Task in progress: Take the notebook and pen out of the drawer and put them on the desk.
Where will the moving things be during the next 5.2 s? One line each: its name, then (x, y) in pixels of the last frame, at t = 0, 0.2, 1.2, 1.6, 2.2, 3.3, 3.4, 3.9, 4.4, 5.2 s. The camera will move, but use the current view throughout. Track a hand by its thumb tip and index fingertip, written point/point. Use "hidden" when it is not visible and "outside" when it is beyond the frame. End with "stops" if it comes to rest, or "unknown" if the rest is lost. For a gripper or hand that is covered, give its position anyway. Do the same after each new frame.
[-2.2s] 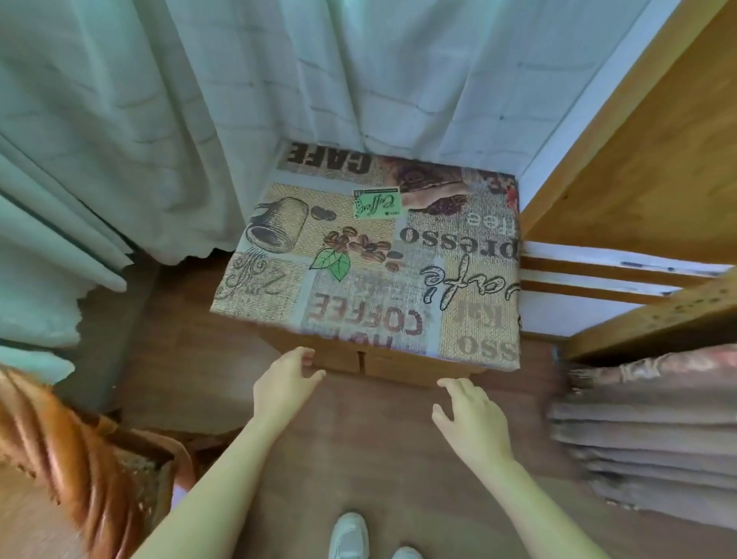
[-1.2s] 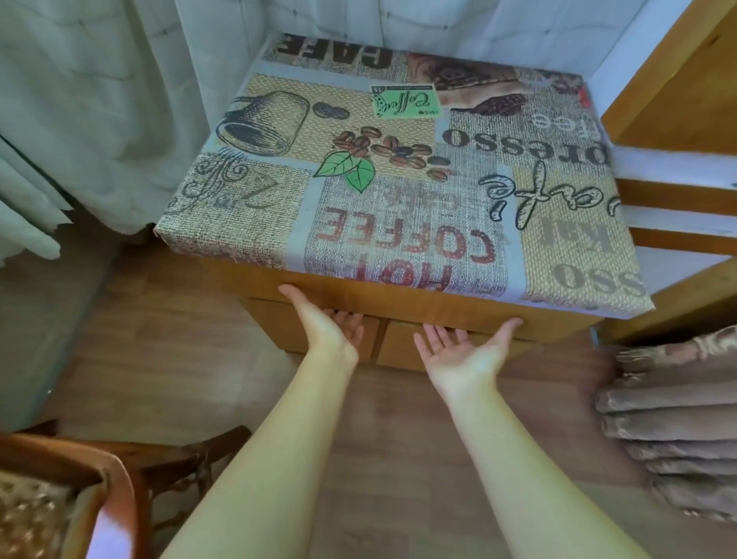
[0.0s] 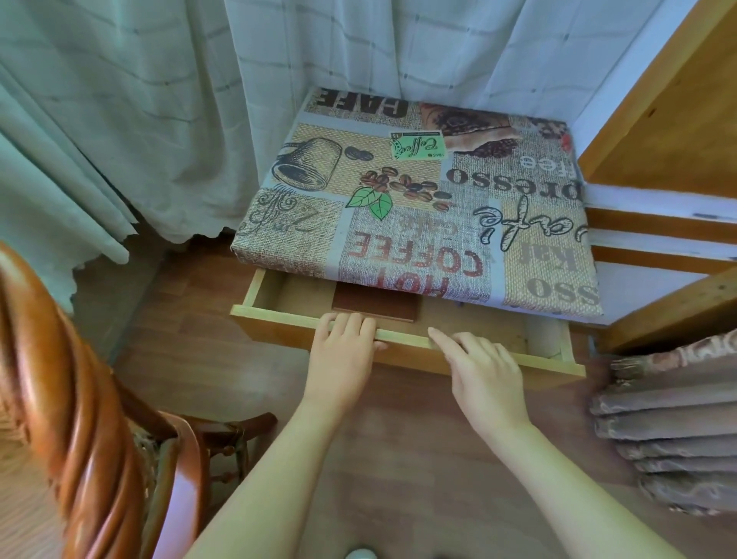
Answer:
wooden drawer: (403, 338) (406, 349) (421, 389) (421, 389) (421, 389) (421, 389) (421, 389) (429, 408) (431, 403) (436, 334)
brown notebook: (375, 303) (375, 303) (375, 303) (393, 304) (412, 323) (384, 509) (379, 510) (377, 492) (379, 452) (388, 397)
white pen: hidden (460, 311) (460, 311) (452, 303) (459, 318) (477, 445) (474, 452) (449, 417) (442, 390) (458, 278)
left hand: (382, 339)/(364, 338) (384, 358)/(359, 351) (374, 358)/(359, 325) (391, 343)/(333, 302) (378, 313)/(349, 298) (354, 425)/(313, 378) (352, 427)/(315, 379) (365, 441)/(346, 386) (364, 424)/(343, 373) (370, 371)/(331, 315)
right hand: (466, 369)/(438, 333) (476, 389)/(438, 352) (456, 387)/(450, 358) (447, 355)/(442, 330) (461, 351)/(451, 341) (481, 446)/(451, 389) (471, 460)/(446, 398) (450, 460)/(438, 393) (460, 438)/(440, 376) (444, 335)/(457, 283)

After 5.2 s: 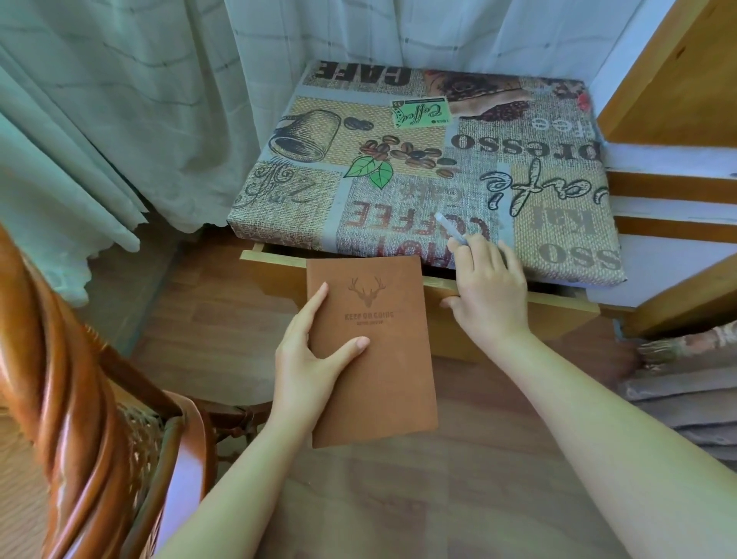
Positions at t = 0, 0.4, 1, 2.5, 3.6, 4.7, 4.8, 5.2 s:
right hand: (450, 307)/(462, 251) (465, 297)/(463, 245) (477, 299)/(474, 259) unknown

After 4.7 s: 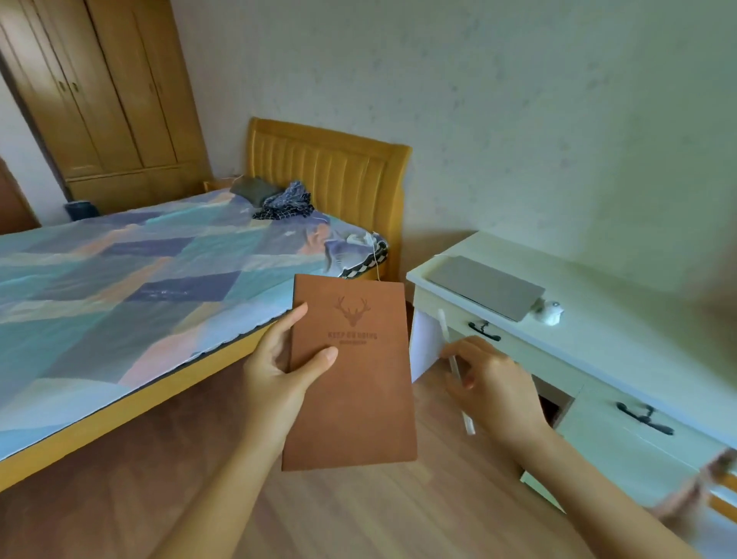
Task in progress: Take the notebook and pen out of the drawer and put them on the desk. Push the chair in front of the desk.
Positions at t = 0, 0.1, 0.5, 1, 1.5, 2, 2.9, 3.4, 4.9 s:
brown notebook: (350, 371) (357, 339) (413, 283) (528, 282) (598, 304) (609, 332) (612, 339) stops
white pen: (455, 371) (459, 352) (489, 318) (584, 320) (638, 324) (666, 358) (650, 358) stops
left hand: (334, 355)/(309, 308) (346, 328)/(326, 286) (407, 278)/(400, 248) (523, 276)/(519, 255) (590, 294)/(586, 286) (599, 325)/(599, 316) (598, 331)/(598, 323) (628, 313)/(636, 304) outside
right hand: (452, 378)/(440, 361) (455, 357)/(444, 338) (485, 319)/(479, 306) (578, 315)/(575, 306) (634, 322)/(630, 315) (665, 354)/(660, 350) (654, 355)/(649, 354) (674, 332)/(676, 332) outside

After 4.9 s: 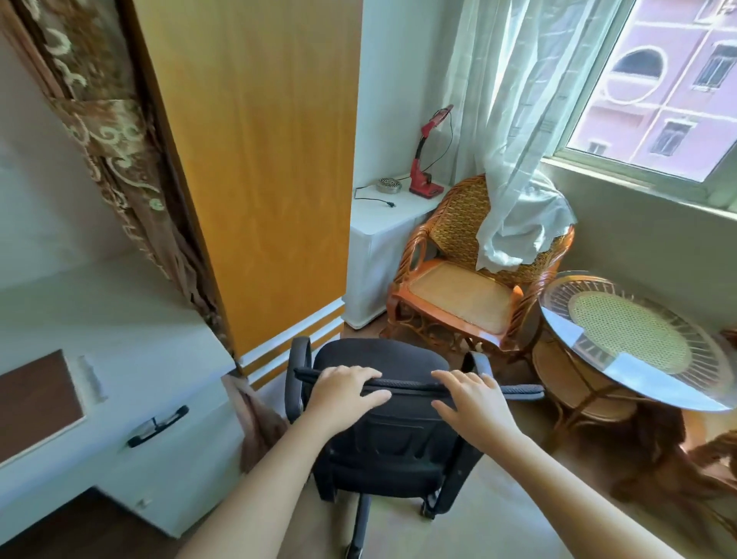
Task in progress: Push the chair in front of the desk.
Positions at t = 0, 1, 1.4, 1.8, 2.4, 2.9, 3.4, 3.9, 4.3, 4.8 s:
black office chair: (391, 421) (361, 549) outside outside outside hidden hidden hidden outside outside
left hand: (388, 391)/(379, 370) outside outside outside unknown
right hand: (431, 398)/(431, 367) outside outside outside unknown

